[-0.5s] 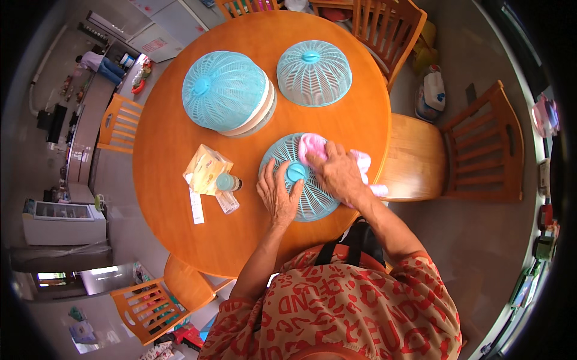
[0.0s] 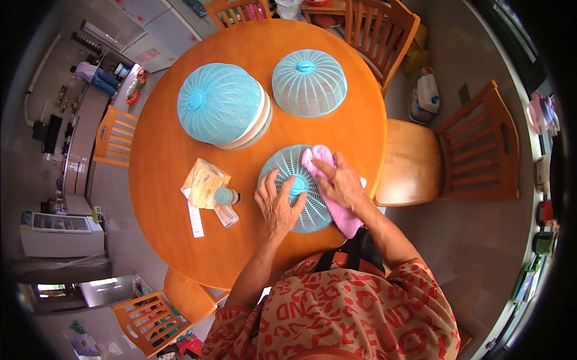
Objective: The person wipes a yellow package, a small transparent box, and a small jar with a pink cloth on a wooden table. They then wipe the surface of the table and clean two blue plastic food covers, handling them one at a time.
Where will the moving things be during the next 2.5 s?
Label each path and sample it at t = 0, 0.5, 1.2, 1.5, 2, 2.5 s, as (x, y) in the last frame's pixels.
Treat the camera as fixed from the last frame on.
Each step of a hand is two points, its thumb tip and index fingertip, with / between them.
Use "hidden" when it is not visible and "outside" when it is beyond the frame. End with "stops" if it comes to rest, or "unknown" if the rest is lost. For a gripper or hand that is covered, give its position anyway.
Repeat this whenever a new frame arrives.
pink cloth: (335, 191) (352, 205) (343, 190) (346, 183) (323, 171) (347, 187)
blue plastic mesh food cover: (298, 188) (300, 188) (301, 197) stops
left hand: (302, 195)/(293, 180) (303, 194)/(297, 177) (310, 196)/(298, 187) (310, 196)/(298, 188) (311, 202)/(299, 190) (308, 205)/(297, 188)
right hand: (320, 179)/(316, 160) (342, 172)/(343, 164) (323, 161)/(322, 151) (318, 161)/(312, 154) (291, 163)/(281, 159) (327, 168)/(322, 153)

